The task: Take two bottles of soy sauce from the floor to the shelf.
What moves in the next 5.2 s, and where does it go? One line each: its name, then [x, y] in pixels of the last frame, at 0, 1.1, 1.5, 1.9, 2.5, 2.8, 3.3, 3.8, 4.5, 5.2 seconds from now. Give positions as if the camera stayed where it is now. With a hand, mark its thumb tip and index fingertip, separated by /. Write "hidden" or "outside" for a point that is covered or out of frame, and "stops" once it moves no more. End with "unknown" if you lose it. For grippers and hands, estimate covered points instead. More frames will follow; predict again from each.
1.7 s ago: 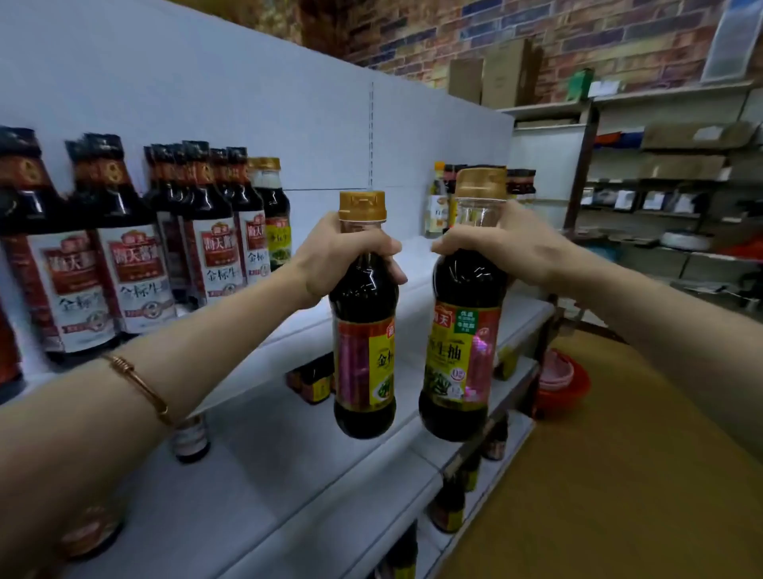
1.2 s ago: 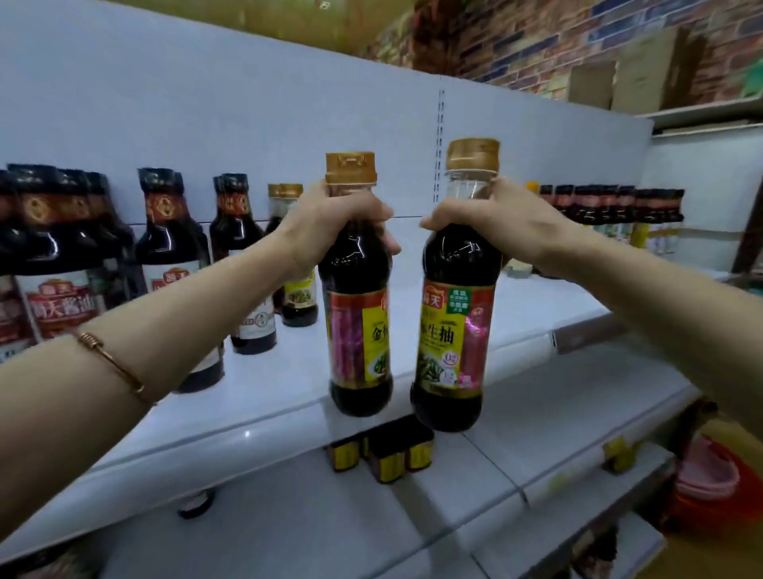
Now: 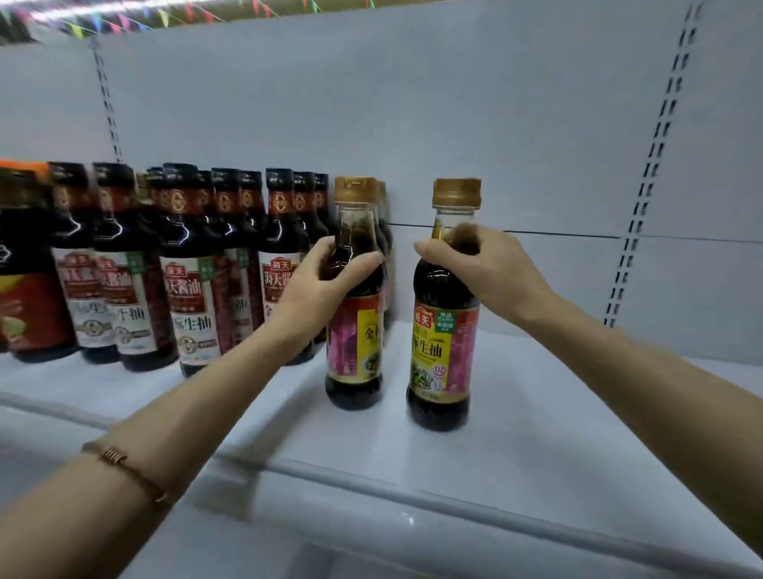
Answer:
gold-capped soy sauce bottle with yellow label: [355, 295] [331, 288] [342, 280] [341, 279] [334, 278] [337, 271] [337, 271] [337, 271] [337, 271] hidden
gold-capped soy sauce bottle with yellow label: [446, 307] [435, 305] [435, 303] [437, 303] [432, 301] [360, 309] [341, 299] [341, 293] [333, 301] [333, 301]
left hand: [379, 260]/[367, 246] [353, 330]/[334, 280] [360, 317]/[335, 278] [356, 316]/[348, 287] [351, 320]/[331, 288] [370, 374]/[350, 319] [346, 361]/[324, 305] [346, 356]/[326, 300] [300, 362]/[288, 337] outside
right hand: [413, 241]/[431, 265] [418, 239]/[421, 252] [417, 240]/[420, 251] [419, 239]/[418, 254] [414, 237]/[417, 260] [338, 247]/[337, 259] [313, 239]/[340, 239] [322, 238]/[345, 248] [288, 310]/[312, 303] outside

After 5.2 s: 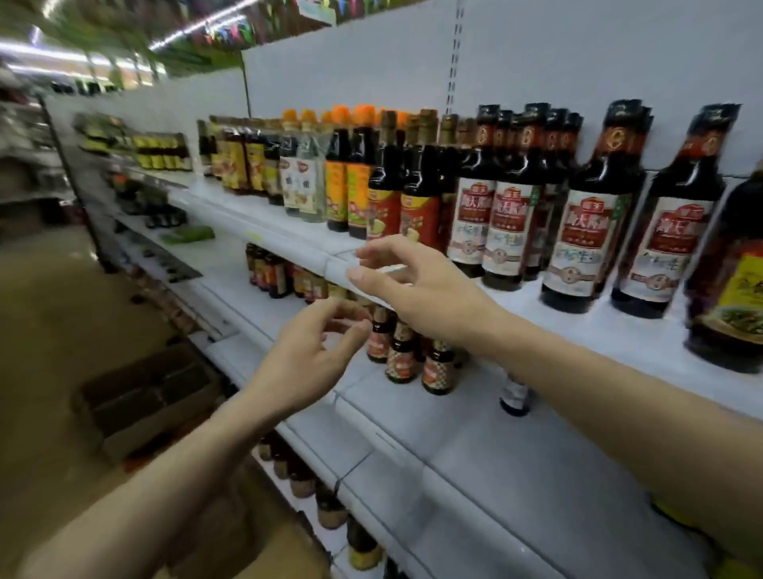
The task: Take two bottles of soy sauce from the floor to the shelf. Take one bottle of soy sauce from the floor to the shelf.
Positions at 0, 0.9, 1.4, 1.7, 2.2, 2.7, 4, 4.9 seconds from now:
gold-capped soy sauce bottle with yellow label: hidden [164, 450] [164, 450] [164, 450] [164, 450] [164, 450] [164, 446] [137, 316]
left hand: [370, 318]/[375, 315] outside outside outside [83, 337]/[87, 338] [118, 393]/[123, 389] [135, 444]/[138, 443] [117, 324]/[130, 308]
right hand: [347, 260]/[350, 248] outside outside outside [85, 308]/[96, 311] [135, 374]/[144, 372] [147, 435]/[158, 430] [107, 285]/[122, 291]

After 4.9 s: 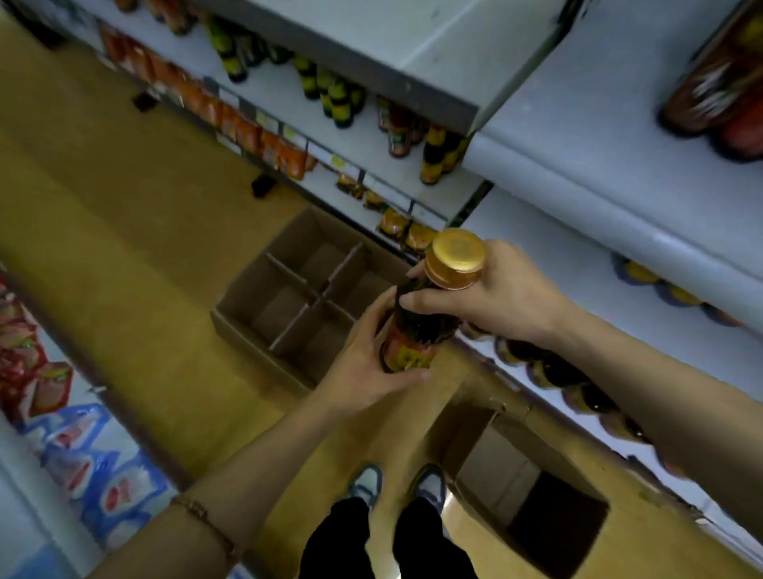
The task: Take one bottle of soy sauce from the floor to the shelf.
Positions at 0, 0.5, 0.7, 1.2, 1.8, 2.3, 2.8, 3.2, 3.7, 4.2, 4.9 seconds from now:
gold-capped soy sauce bottle with yellow label: [426, 310] [579, 165] outside hidden hidden hidden hidden hidden hidden hidden hidden
left hand: [431, 373]/[401, 293] [521, 318]/[516, 207] [685, 328]/[688, 169] unknown

